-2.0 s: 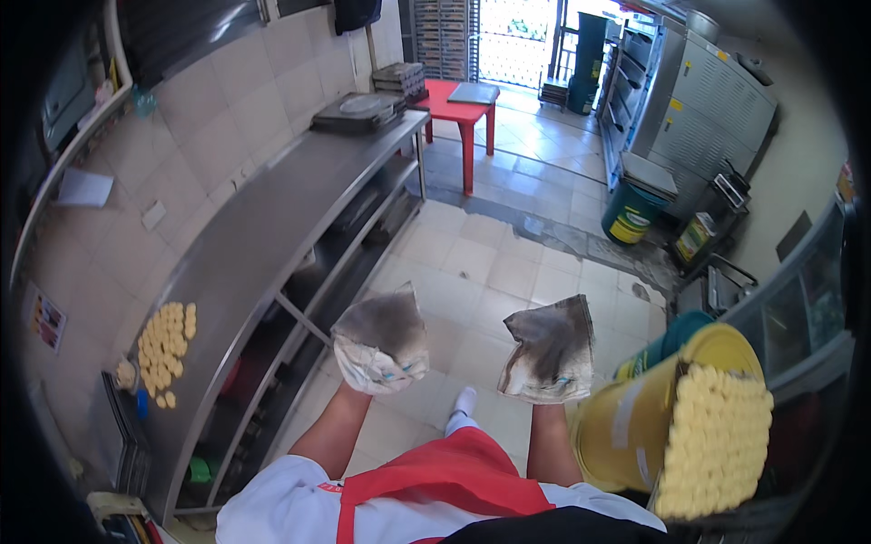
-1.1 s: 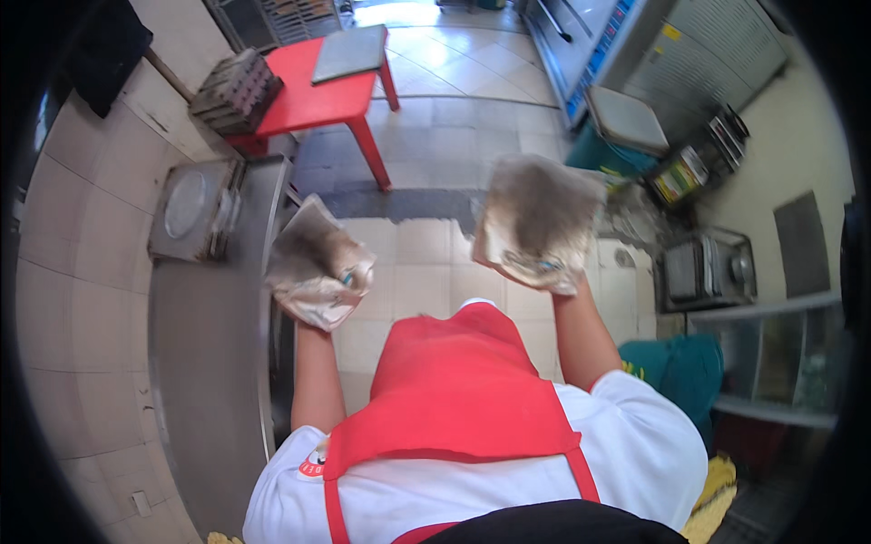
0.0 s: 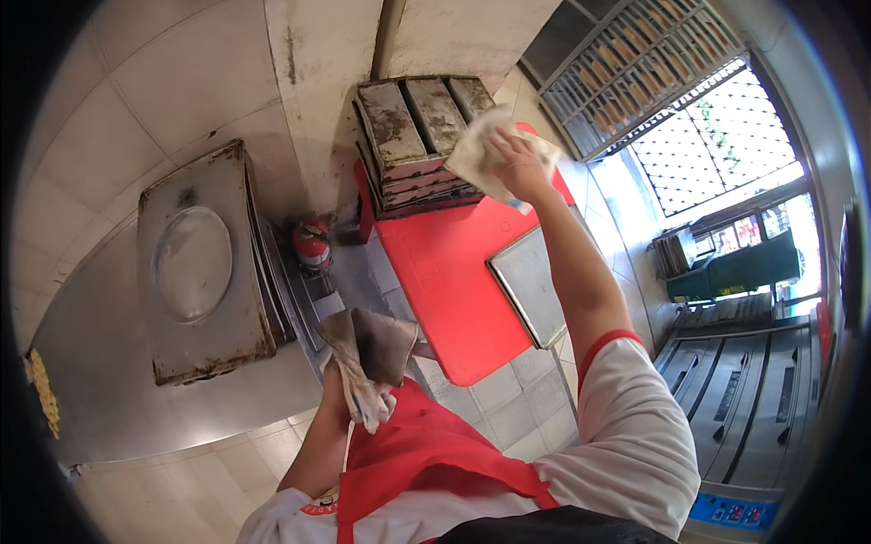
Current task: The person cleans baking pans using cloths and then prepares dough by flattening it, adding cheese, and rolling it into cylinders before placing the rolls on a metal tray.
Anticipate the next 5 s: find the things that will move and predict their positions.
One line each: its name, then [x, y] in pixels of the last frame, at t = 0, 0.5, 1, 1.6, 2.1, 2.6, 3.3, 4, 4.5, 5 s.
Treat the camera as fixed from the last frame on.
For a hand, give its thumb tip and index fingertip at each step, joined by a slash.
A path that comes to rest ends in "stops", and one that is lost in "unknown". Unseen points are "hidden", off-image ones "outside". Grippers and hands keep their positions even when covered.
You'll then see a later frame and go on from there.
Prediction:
scorched white cloth: [365, 360] [348, 165] [394, 144] [500, 393] outside outside outside outside outside outside
scorched white cloth with blue stripe: [498, 158] [549, 232] [468, 540] [246, 542] [181, 517] [146, 492] [132, 534] hidden outside outside
metal triple loaf pan: [425, 117] [511, 170] [522, 527] outside [189, 542] [137, 492] [140, 542] hidden outside outside
metal triple loaf pan: hidden [409, 124] [439, 135] [520, 422] outside outside hidden outside hidden hidden
left hand: [337, 340]/[373, 343] [362, 168]/[358, 160] [409, 162]/[410, 146] [505, 421]/[526, 385] outside outside outside outside outside outside
right hand: [495, 166]/[491, 139] [548, 249]/[557, 228] [475, 540]/outside outside [181, 529]/[176, 519] [140, 495]/[135, 487] [133, 535]/[131, 534] unknown

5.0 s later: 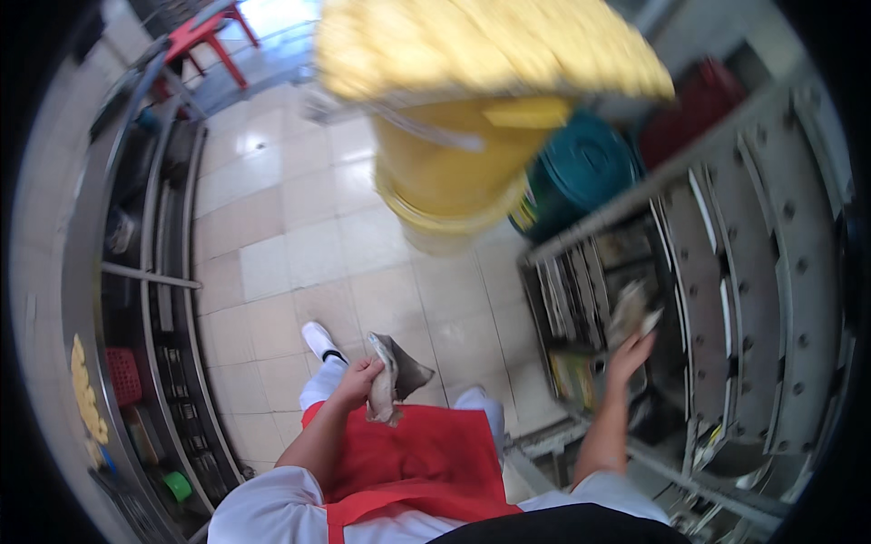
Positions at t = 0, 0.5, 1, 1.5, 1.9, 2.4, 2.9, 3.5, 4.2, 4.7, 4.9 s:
scorched white cloth: [392, 375] [137, 268] [106, 185] [131, 122] [165, 39] [187, 44] [203, 28] [164, 53] [170, 41] outside [278, 15]
scorched white cloth with blue stripe: [631, 316] [232, 195] [189, 69] [203, 9] outside outside [168, 47] outside [253, 33] [186, 140] [175, 182]
metal triple loaf pan: hidden [156, 49] [156, 49] [156, 49] [156, 49] [156, 49] [155, 55] outside [279, 18] [204, 146] [191, 198]
metal triple loaf pan: hidden hidden hidden hidden hidden hidden hidden [159, 46] [173, 32] outside [295, 21]
left hand: [381, 359]/[390, 363] [150, 250]/[134, 223] [112, 166]/[104, 162] [132, 109]/[133, 118] [172, 32]/[169, 34] [186, 38]/[191, 45] [191, 35]/[194, 43] [164, 49]/[161, 55] [173, 34]/[168, 40] outside [277, 17]/[286, 12]
right hand: [637, 328]/[645, 321] [241, 149]/[250, 156] [208, 37]/[196, 36] outside outside outside [173, 44]/[167, 46] outside [253, 27]/[261, 28] [182, 137]/[178, 154] [171, 181]/[171, 193]

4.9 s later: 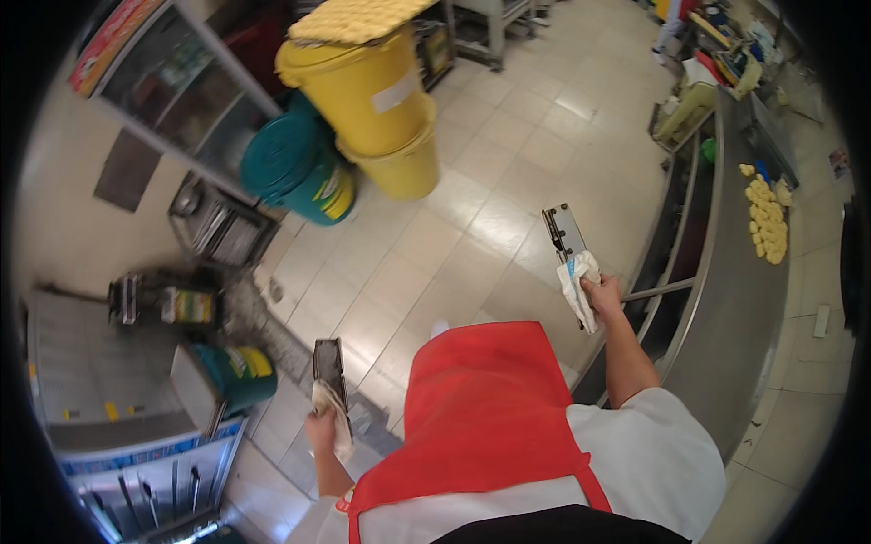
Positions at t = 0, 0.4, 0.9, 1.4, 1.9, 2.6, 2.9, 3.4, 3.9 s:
scorched white cloth: [331, 418] [433, 221] [487, 72] [407, 31] [391, 45] [612, 95] [600, 87] [622, 52] hidden
scorched white cloth with blue stripe: [578, 286] [647, 236] [621, 119] [590, 44] outside [393, 35] [431, 22] outside [604, 85]
metal triple loaf pan: [566, 248] [647, 214] [657, 191] [577, 48] [448, 15] [384, 58] [384, 58] hidden hidden
metal triple loaf pan: [329, 378] [445, 202] [500, 60] [412, 20] [397, 36] hidden hidden hidden hidden
left hand: [334, 410]/[322, 415] [442, 222]/[429, 224] [498, 76]/[491, 72] [416, 33]/[410, 29] [396, 48]/[390, 44] [610, 97]/[611, 102] [601, 88]/[601, 96] [645, 55]/[633, 57] unknown
right hand: [581, 283]/[588, 282] [644, 236]/[647, 239] [647, 191]/[650, 199] [597, 56]/[599, 54] [482, 9]/[480, 5] [398, 33]/[394, 34] [430, 21]/[426, 26] outside [596, 74]/[608, 86]

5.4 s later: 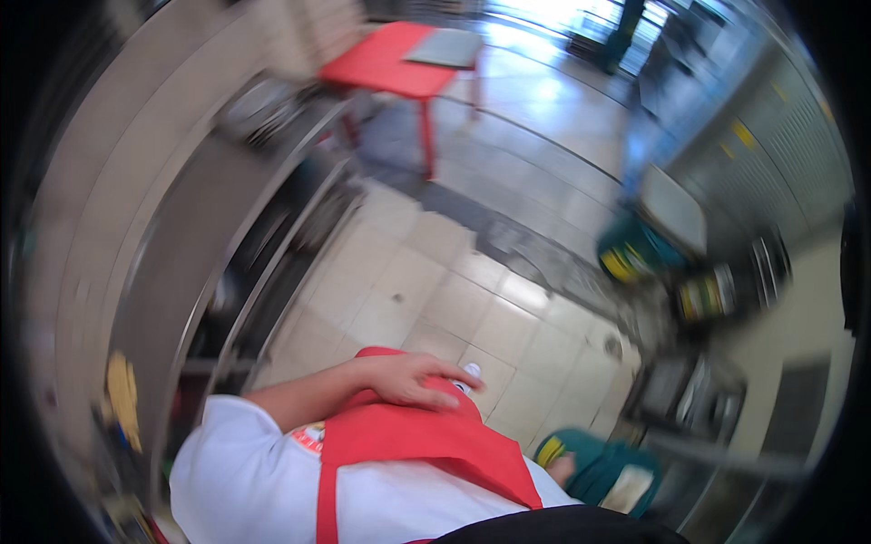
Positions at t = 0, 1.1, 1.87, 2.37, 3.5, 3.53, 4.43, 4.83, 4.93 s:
blue plastic dough scraper: [120, 428] [120, 428] [120, 428] [120, 428] [113, 509] [117, 517] outside stops
left hand: [452, 399]/[474, 381] [174, 265]/[157, 238] [252, 477]/[263, 484] [222, 532]/[228, 533] outside outside outside outside unknown
right hand: [578, 454]/[578, 450] [195, 246]/[196, 262] [151, 426]/[154, 428] [126, 426]/[119, 422] [112, 503]/[112, 502] [117, 511]/[117, 511] outside unknown

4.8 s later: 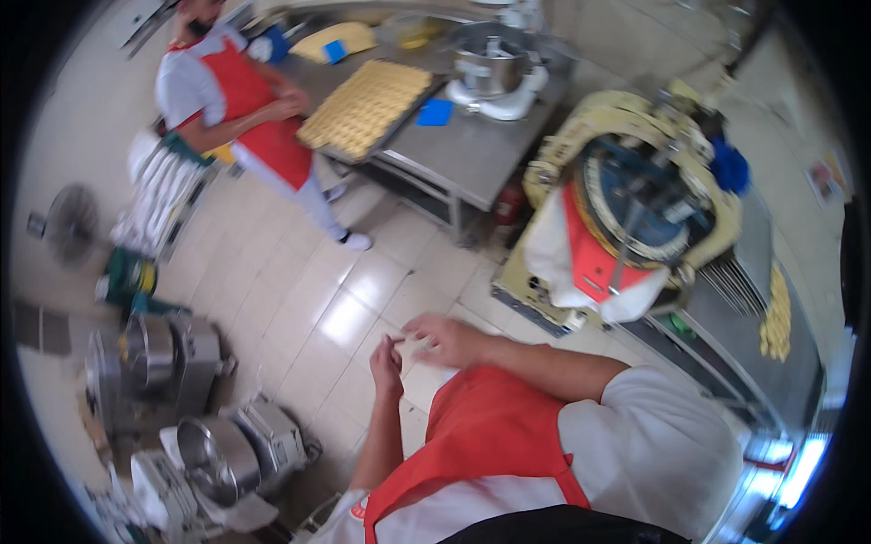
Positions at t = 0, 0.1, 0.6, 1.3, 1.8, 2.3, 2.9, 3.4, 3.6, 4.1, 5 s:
left hand: [387, 340]/[403, 340] [397, 295]/[433, 288] [719, 453]/[744, 409] [754, 374]/[756, 366] [768, 343]/[763, 345] [765, 338]/[760, 346] [745, 361]/[749, 352] [737, 388]/[742, 370] [757, 405]/[752, 408] [786, 429]/[791, 418] [790, 431]/[794, 422]
right hand: [418, 353]/[407, 323] [428, 383]/[419, 334] [736, 431]/[729, 391] [744, 387]/[741, 385] [767, 354]/[769, 349] [787, 337]/[777, 342] [742, 377]/[742, 362] [746, 394]/[756, 373] [750, 423]/[762, 409] [723, 475]/[719, 476] [773, 410]/[767, 413]

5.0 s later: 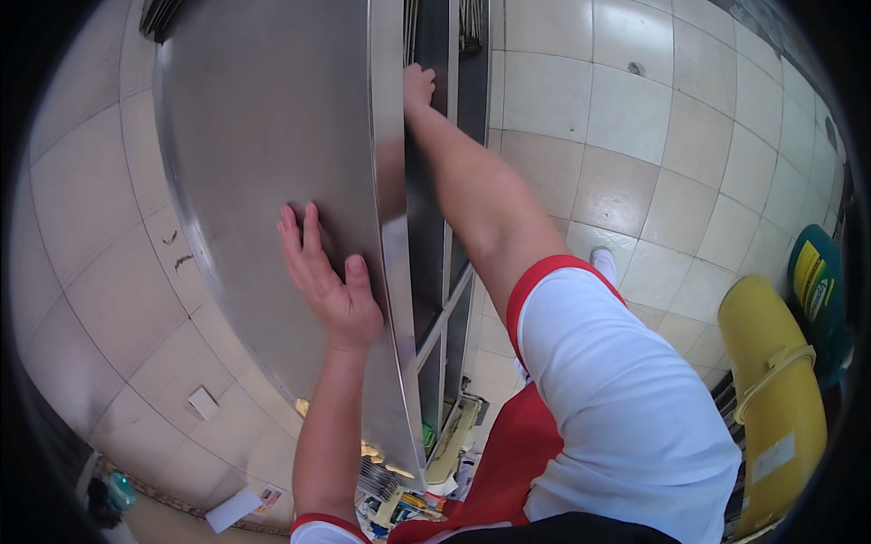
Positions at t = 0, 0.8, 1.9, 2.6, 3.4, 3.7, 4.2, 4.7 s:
bunch of flat metal baking trays: [412, 30] [378, 60] [643, 463] [363, 536] [365, 494] [353, 474] [353, 487] [353, 487]
left hand: [356, 254]/[308, 204] [351, 249]/[303, 200] [526, 469]/[568, 443] [387, 533]/[381, 519] [361, 506]/[362, 489] [345, 486]/[349, 468] [349, 512]/[340, 505] [386, 485]/[383, 479]
right hand: [387, 73]/[413, 72] [355, 80]/[355, 72] [641, 520]/[669, 489] outside [347, 492]/[349, 468] [336, 472]/[334, 450] [341, 512]/[327, 506] [333, 446]/[335, 440]

